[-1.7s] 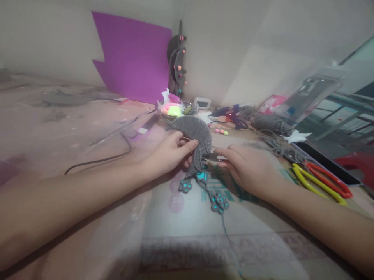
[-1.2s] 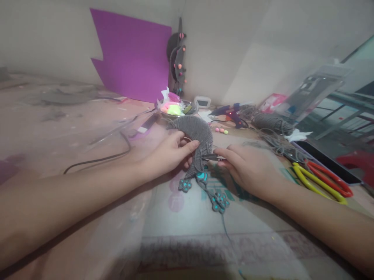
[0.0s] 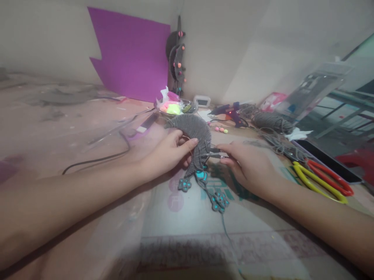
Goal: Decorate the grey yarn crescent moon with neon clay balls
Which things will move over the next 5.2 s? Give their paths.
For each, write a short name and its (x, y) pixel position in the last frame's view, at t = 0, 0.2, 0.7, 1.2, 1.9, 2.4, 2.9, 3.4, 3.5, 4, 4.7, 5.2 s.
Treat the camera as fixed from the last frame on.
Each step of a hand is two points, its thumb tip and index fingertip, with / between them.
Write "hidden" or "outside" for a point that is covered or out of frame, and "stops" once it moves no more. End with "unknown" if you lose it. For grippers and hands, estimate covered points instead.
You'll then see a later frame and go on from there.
small thread snips: (217, 155) (217, 157) (215, 158) (217, 155) (216, 156) (217, 155) (216, 159) (211, 162) (211, 162) (213, 162) (218, 154) (216, 156)
left hand: (200, 141)/(191, 145) (199, 140)/(191, 145) (201, 144)/(194, 148) (200, 142)/(192, 147) (196, 135)/(189, 142) (196, 137)/(189, 143) (195, 134)/(188, 142) (199, 135)/(188, 146) (199, 135)/(189, 146) (200, 136)/(189, 146) (196, 139)/(185, 147) (203, 148)/(197, 156)
right hand: (222, 157)/(215, 150) (219, 160)/(214, 152) (218, 162)/(214, 154) (222, 158)/(215, 152) (219, 159)/(213, 152) (222, 158)/(214, 153) (220, 162)/(213, 154) (215, 165)/(210, 157) (215, 165)/(209, 157) (217, 164)/(209, 159) (221, 159)/(214, 150) (218, 160)/(212, 151)

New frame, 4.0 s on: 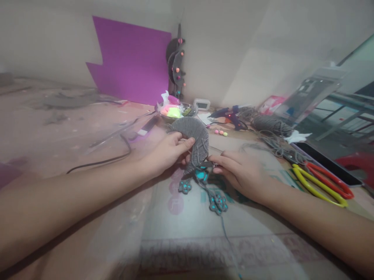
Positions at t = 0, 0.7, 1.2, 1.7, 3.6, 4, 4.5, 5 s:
grey yarn crescent moon with dangling charms: (197, 136) (196, 135) (200, 143) (197, 144) (207, 131) (215, 88) (207, 74) (217, 115)
small thread snips: (212, 165) (217, 157) (216, 159) (227, 143) (275, 120) (244, 109) (243, 101) hidden
left hand: (199, 139)/(188, 148) (196, 142)/(185, 150) (203, 151)/(197, 159) (186, 142)/(183, 147) (191, 123)/(189, 115) (190, 78)/(183, 59) (202, 81)/(213, 67) (205, 94)/(206, 107)
right hand: (216, 167)/(208, 162) (220, 161)/(214, 153) (217, 163)/(211, 153) (221, 148)/(220, 146) (255, 127)/(248, 128) (223, 111)/(219, 118) (208, 111)/(216, 131) unknown

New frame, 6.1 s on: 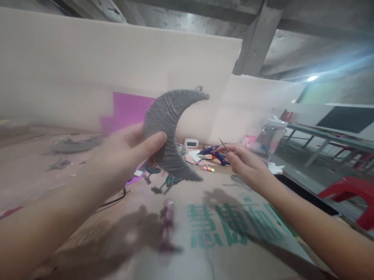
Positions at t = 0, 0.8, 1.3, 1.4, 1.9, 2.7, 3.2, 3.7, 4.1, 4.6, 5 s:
grey yarn crescent moon with dangling charms: hidden (182, 183) (187, 193) stops
small thread snips: (226, 147) hidden hidden hidden hidden (230, 174) stops
blue hot glue gun: (213, 152) (213, 152) (212, 152) (211, 151) (228, 148) (225, 197) (226, 192) (226, 194) (221, 196) stops
right hand: (224, 154)/(217, 152) (228, 165)/(227, 163) (212, 157)/(212, 156) (213, 157)/(213, 156) (223, 154)/(222, 158) (230, 206)/(235, 210) (229, 200)/(236, 211) (231, 205)/(232, 205) (228, 205)/(229, 207) (229, 206)/(230, 207) (225, 203)/(228, 203)

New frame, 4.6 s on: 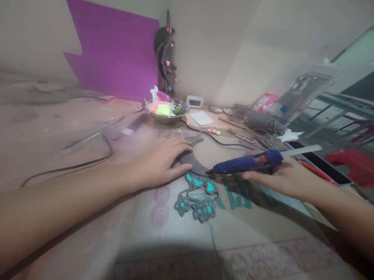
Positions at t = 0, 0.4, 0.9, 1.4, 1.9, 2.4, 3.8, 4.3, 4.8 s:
blue hot glue gun: (250, 163) (248, 163) (251, 162) (251, 163) (250, 162) (249, 165) (299, 54) (222, 107) (222, 109)
right hand: (238, 172)/(237, 172) (235, 169)/(235, 168) (238, 171)/(236, 172) (238, 174)/(236, 172) (238, 174)/(234, 171) (239, 176)/(236, 171) (277, 73)/(268, 82) (218, 116)/(218, 117) (230, 121)/(230, 111)

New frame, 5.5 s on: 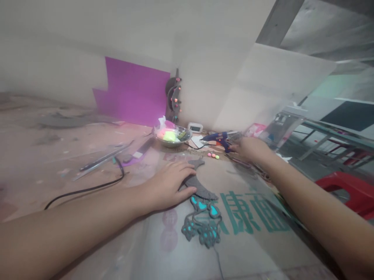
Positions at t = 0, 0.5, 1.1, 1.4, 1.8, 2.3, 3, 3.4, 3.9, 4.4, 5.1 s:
magenta clay ball: hidden hidden hidden (211, 161) (212, 188) (209, 194) stops
right hand: (230, 148)/(236, 151) (194, 132)/(190, 130) (202, 119)/(201, 117) (210, 159)/(209, 158) (212, 188)/(212, 188) (211, 190)/(206, 193) (210, 191)/(209, 190) (210, 191)/(213, 190) (211, 191)/(211, 187) (210, 194)/(209, 190) (208, 196)/(209, 193)

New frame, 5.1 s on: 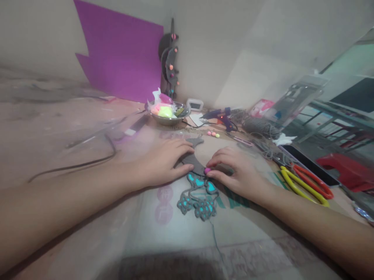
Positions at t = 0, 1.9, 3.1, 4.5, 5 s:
grey yarn crescent moon with dangling charms: (188, 158) (188, 158) (188, 155) (199, 124) (200, 123)
magenta clay ball: (207, 170) (208, 172) (208, 175) (234, 155) (230, 156)
left hand: (194, 168)/(196, 155) (173, 71)/(174, 69) (193, 149)/(195, 129) (207, 127)/(202, 119) (206, 126)/(202, 119)
right hand: (206, 174)/(208, 171) (214, 164)/(210, 167) (220, 149)/(213, 150) (240, 134)/(223, 140) (286, 108)/(269, 123)

